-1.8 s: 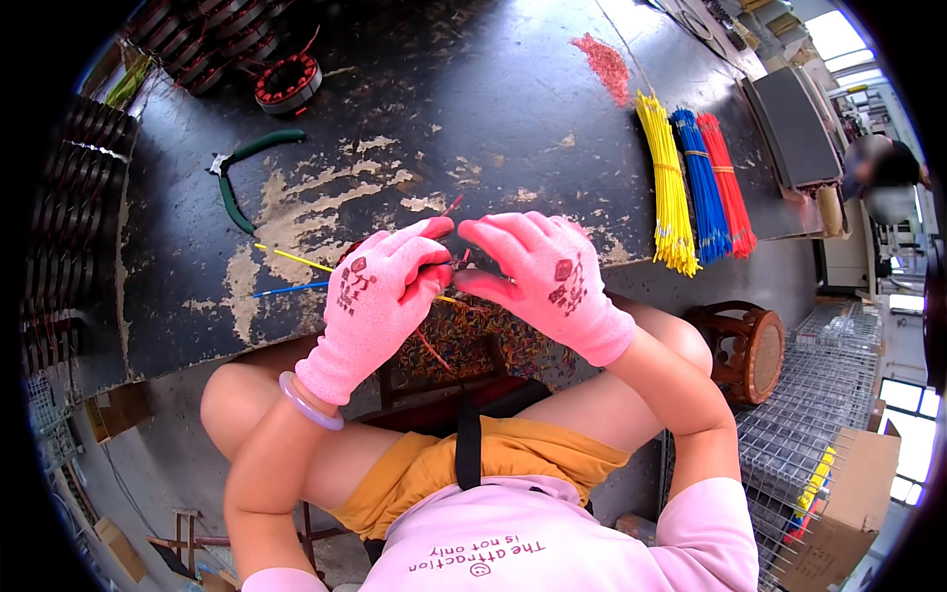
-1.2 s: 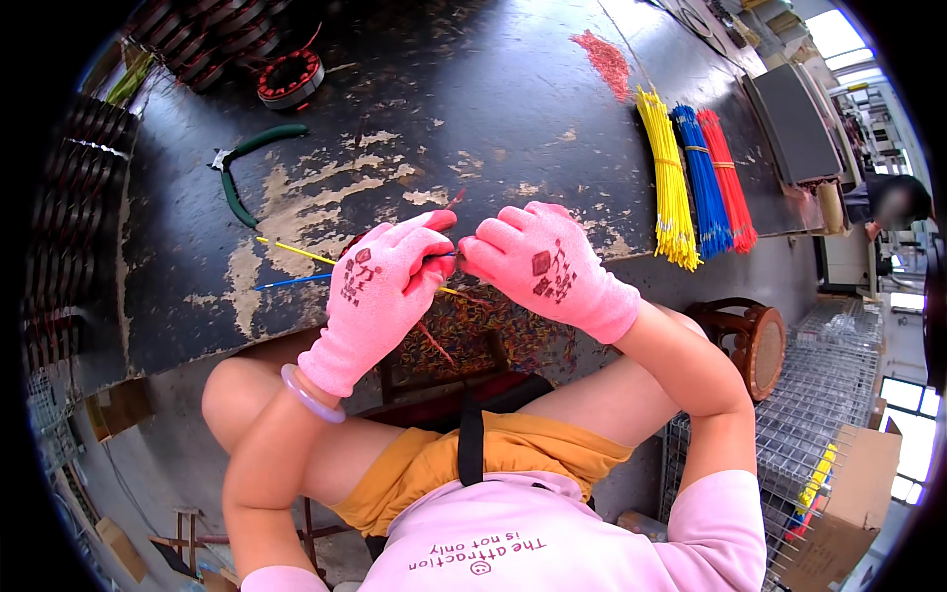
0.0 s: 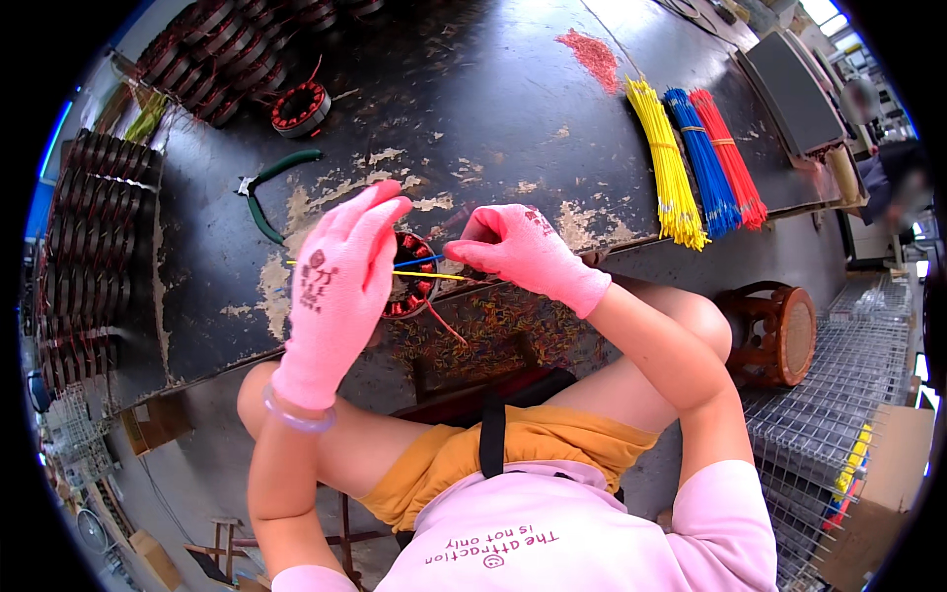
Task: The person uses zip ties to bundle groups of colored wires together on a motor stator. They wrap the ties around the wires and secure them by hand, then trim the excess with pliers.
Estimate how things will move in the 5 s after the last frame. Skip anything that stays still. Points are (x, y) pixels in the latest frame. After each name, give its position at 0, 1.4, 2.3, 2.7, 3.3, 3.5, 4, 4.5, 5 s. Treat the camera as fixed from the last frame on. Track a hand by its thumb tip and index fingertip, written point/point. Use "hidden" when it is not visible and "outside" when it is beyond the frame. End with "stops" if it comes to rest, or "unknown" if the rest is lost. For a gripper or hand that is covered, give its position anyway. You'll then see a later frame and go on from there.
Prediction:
red wire: hidden hidden hidden hidden (753, 207) (763, 228) (331, 246) (337, 298) (345, 269)
blue wire: (405, 263) (401, 262) (406, 257) (407, 258) (407, 256) (410, 258) (374, 270) (331, 286) (332, 260)
yellow wire: (397, 272) (405, 276) (406, 274) (409, 274) (404, 273) (407, 274) (375, 272) (338, 269) (364, 256)
left hand: (391, 235)/(405, 204) (399, 242)/(409, 210) (400, 239)/(412, 209) (402, 238)/(413, 208) (399, 239)/(410, 210) (403, 239)/(415, 210) (515, 243)/(562, 205) (415, 237)/(414, 208) (428, 252)/(430, 234)
right hand: (451, 252)/(474, 256) (755, 206)/(759, 211) (744, 195)/(753, 197) (754, 205)/(763, 208) (759, 214)/(760, 215) (776, 248)/(776, 252) (604, 252)/(601, 228) (436, 234)/(432, 233) (463, 238)/(461, 226)

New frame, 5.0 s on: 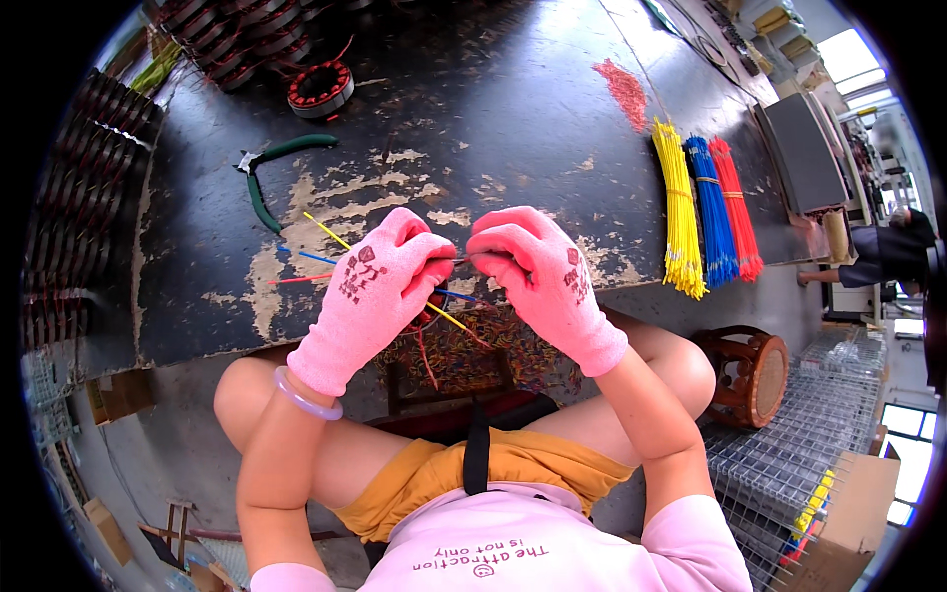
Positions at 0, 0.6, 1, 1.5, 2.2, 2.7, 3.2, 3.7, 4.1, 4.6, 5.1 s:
red wire: (348, 274) (352, 281) (371, 273) (368, 274) (372, 273) (368, 275) (367, 273) (370, 270) (366, 275) stops
blue wire: (334, 262) (344, 266) (359, 265) (362, 264) (362, 264) (361, 264) (363, 262) (367, 260) (359, 263) stops
yellow wire: (370, 262) (381, 273) (387, 271) (390, 273) (391, 274) (391, 274) (393, 273) (396, 272) (389, 277) stops
left hand: (437, 268)/(442, 250) (446, 267)/(452, 248) (463, 276)/(461, 259) (466, 276)/(465, 264) (464, 279)/(466, 267) (461, 275)/(465, 264) (463, 276)/(465, 262) (464, 281)/(471, 268) (456, 280)/(460, 271) (456, 283)/(462, 269) (450, 286)/(461, 272)
right hand: (478, 260)/(479, 247) (486, 256)/(478, 244) (482, 249)/(476, 251) (484, 277)/(475, 275) (490, 260)/(498, 237) (490, 263)/(489, 258) (487, 271)/(480, 291) (495, 266)/(488, 292) (504, 291)/(516, 261) (485, 293)/(494, 279) (522, 260)/(524, 261)

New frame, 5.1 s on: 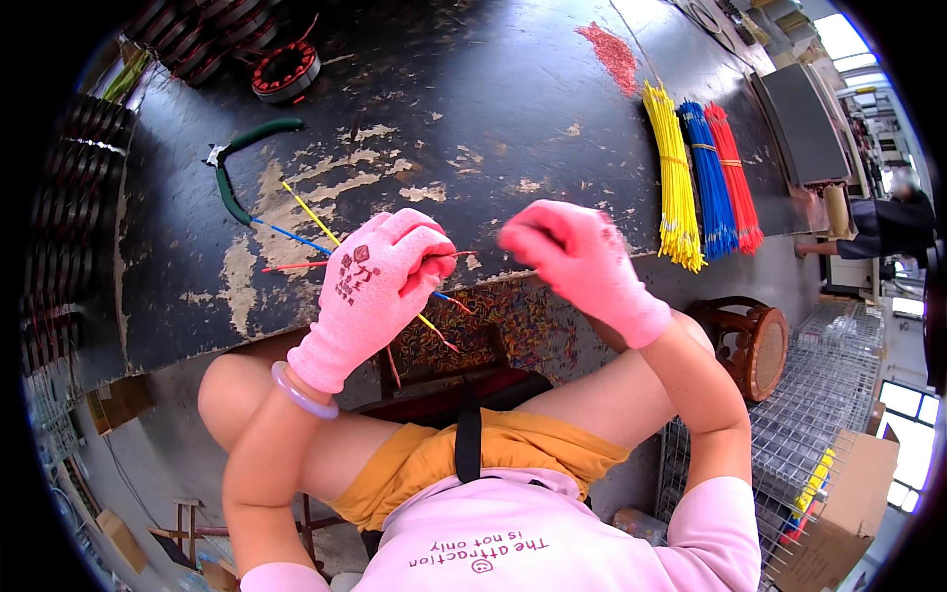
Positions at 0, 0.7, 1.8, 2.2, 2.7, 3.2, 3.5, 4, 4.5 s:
motor stator with red windings: hidden (385, 270) (361, 220) (361, 211) (362, 213) (365, 215) stops
green-handled cutting pliers: (226, 154) (226, 154) (523, 173) (483, 204) (475, 200) (498, 210) (481, 210) (482, 206) (493, 200)
red wire: (334, 265) (412, 253) (364, 208) (368, 198) (364, 200) (354, 212) (354, 215) (352, 228) (355, 227)
blue wire: (329, 252) (397, 264) (367, 211) (371, 204) (372, 203) (365, 202) (367, 203) stops
yellow wire: (360, 263) (391, 271) (363, 217) (363, 211) (364, 210) (365, 210) stops
left hand: (429, 266)/(439, 250) (385, 320)/(404, 224) (358, 274)/(362, 168) (343, 267)/(366, 165) (346, 266)/(367, 162) (369, 266)/(348, 163) (365, 265)/(358, 166) (376, 267)/(356, 170) (382, 270)/(358, 171)
right hand: (505, 236)/(507, 236) (421, 165)/(444, 168) (545, 207)/(510, 221) (500, 245)/(488, 264) (492, 230)/(483, 258) (530, 238)/(496, 266) (510, 237)/(488, 266) (516, 229)/(503, 259) (524, 222)/(515, 252)

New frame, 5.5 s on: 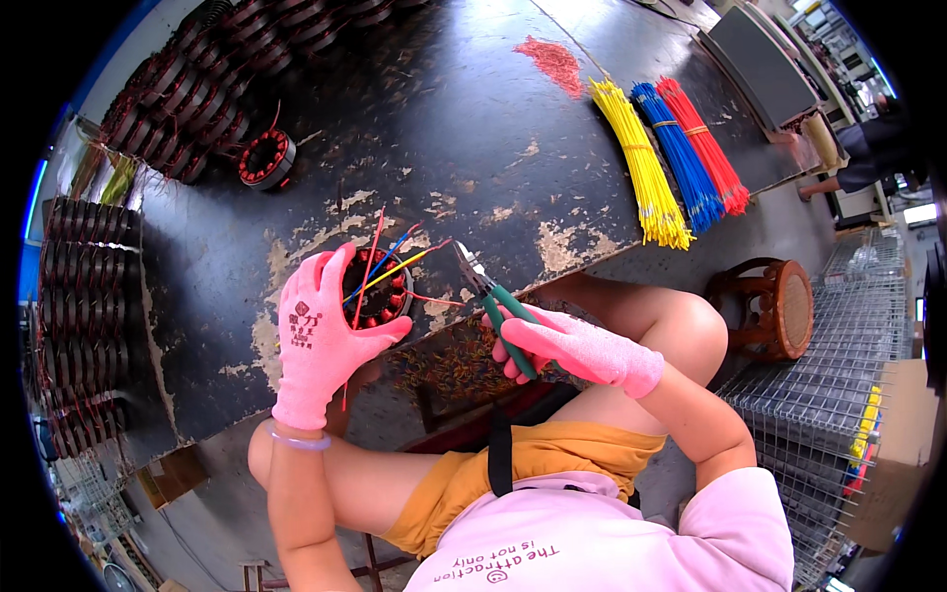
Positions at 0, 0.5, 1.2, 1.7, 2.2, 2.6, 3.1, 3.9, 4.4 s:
motor stator with red windings: (374, 287) (365, 292) (354, 288) (351, 287) (351, 288) (327, 285) (315, 287) (249, 360) (245, 364)
green-handled cutting pliers: (485, 289) (466, 268) (453, 245) (443, 242) (446, 242) (458, 245) (434, 265) (269, 226) (222, 256)
red wire: (361, 296) (353, 303) (339, 301) (336, 302) (336, 302) (317, 305) (305, 298) (241, 341) (240, 342)
blue wire: (371, 272) (377, 271) (369, 267) (370, 268) (371, 268) (341, 263) (334, 263) (282, 329) (284, 337)
yellow wire: (370, 284) (373, 283) (365, 279) (365, 280) (365, 280) (345, 276) (336, 278) (280, 341) (282, 348)
left hand: (396, 323)/(349, 245) (402, 319)/(350, 245) (391, 319)/(348, 240) (397, 318)/(347, 241) (395, 320)/(348, 239) (389, 301)/(311, 250) (383, 296)/(306, 253) (307, 379)/(263, 305) (308, 384)/(261, 313)
right hand: (501, 324)/(484, 328) (486, 295)/(492, 317) (476, 263)/(485, 293) (463, 260)/(476, 284) (468, 256)/(472, 283) (485, 254)/(479, 288) (461, 277)/(470, 309) (307, 248)/(305, 182) (310, 185)/(301, 180)

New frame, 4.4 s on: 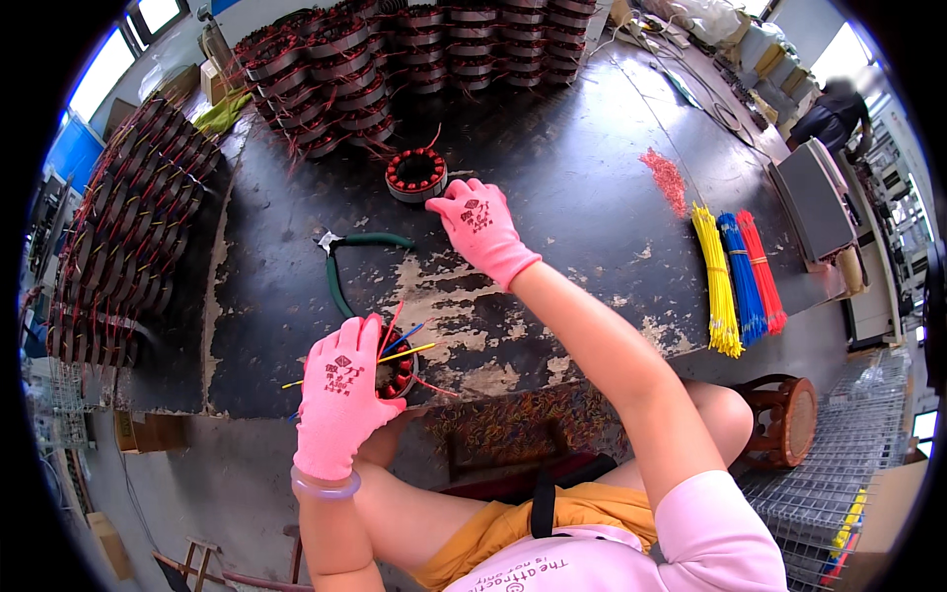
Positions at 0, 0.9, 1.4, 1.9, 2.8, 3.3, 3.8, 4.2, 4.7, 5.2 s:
motor stator with red windings: (386, 364) (385, 362) (374, 365) (372, 370) (183, 365) (182, 377) stops
motor stator with red windings: (416, 175) (416, 175) (416, 175) (416, 175) (416, 175) (412, 164) (533, 291) (523, 324) (524, 337) (531, 348)
red wire: (385, 340) (378, 344) (362, 357) (365, 354) (174, 371) (169, 366) (183, 398) stops
blue wire: (389, 349) (386, 344) (368, 346) (369, 353) (177, 349) hidden hidden hidden hidden hidden
yellow wire: (383, 360) (379, 358) (366, 357) (366, 366) (181, 354) (175, 358) hidden hidden hidden hidden
left hand: (395, 402)/(375, 319) (394, 400)/(369, 320) (374, 403)/(358, 319) (377, 416)/(357, 329) (208, 382)/(162, 339) (193, 374)/(146, 342) (524, 339)/(525, 286) (519, 360)/(535, 327) (527, 373)/(532, 347) (593, 402)/(613, 371)
right hand: (441, 216)/(432, 207) (502, 372)/(501, 363) (526, 280)/(517, 228) (590, 265)/(586, 215) (569, 269)/(559, 229) (427, 195)/(418, 168) (551, 355)/(541, 328) (734, 330)/(742, 344) (723, 331)/(725, 335) (640, 400)/(636, 380)

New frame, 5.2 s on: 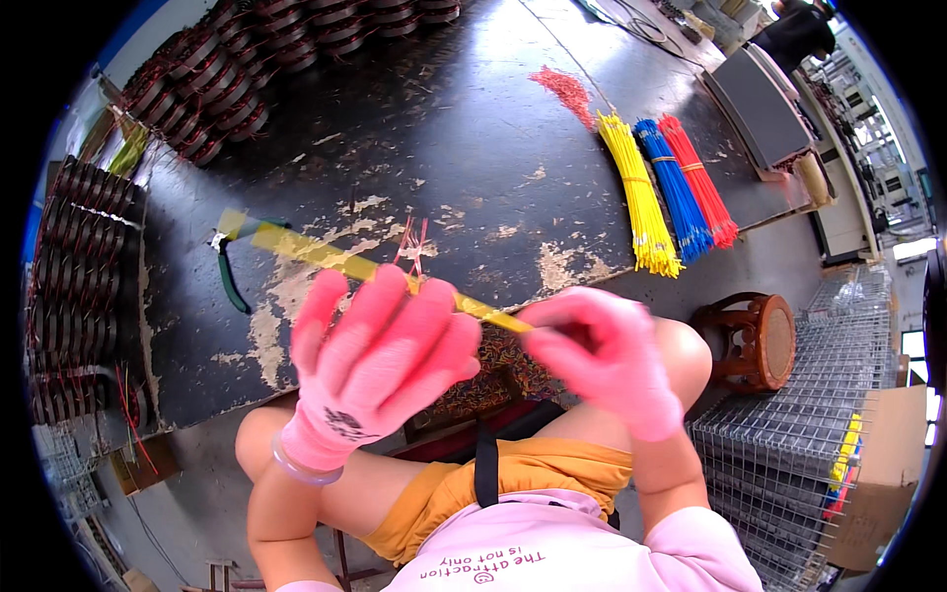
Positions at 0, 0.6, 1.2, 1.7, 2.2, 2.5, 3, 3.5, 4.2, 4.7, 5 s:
motor stator with red windings: (410, 301) (413, 317) (413, 317) (415, 334) (424, 312) (420, 311) (412, 311) (407, 313) stops
yellow wire: (377, 274) (357, 325) (364, 323) (362, 328) (379, 322) stops
left hand: (465, 354)/(453, 316) (410, 296)/(416, 272) (421, 284)/(421, 259) (425, 300)/(427, 287) (444, 299)/(441, 284) (445, 300)/(442, 288) (448, 302)/(445, 291) (449, 302)/(446, 292) (449, 308)/(448, 297) stops
right hand: (530, 343)/(523, 320) (463, 332)/(464, 322) (420, 268)/(426, 283) (470, 290)/(461, 277) (458, 277)/(457, 274) (468, 304)/(467, 261) (471, 293)/(470, 278) (464, 298)/(472, 280) (467, 297)/(476, 277) (471, 311)/(474, 291) (498, 279)/(504, 296)

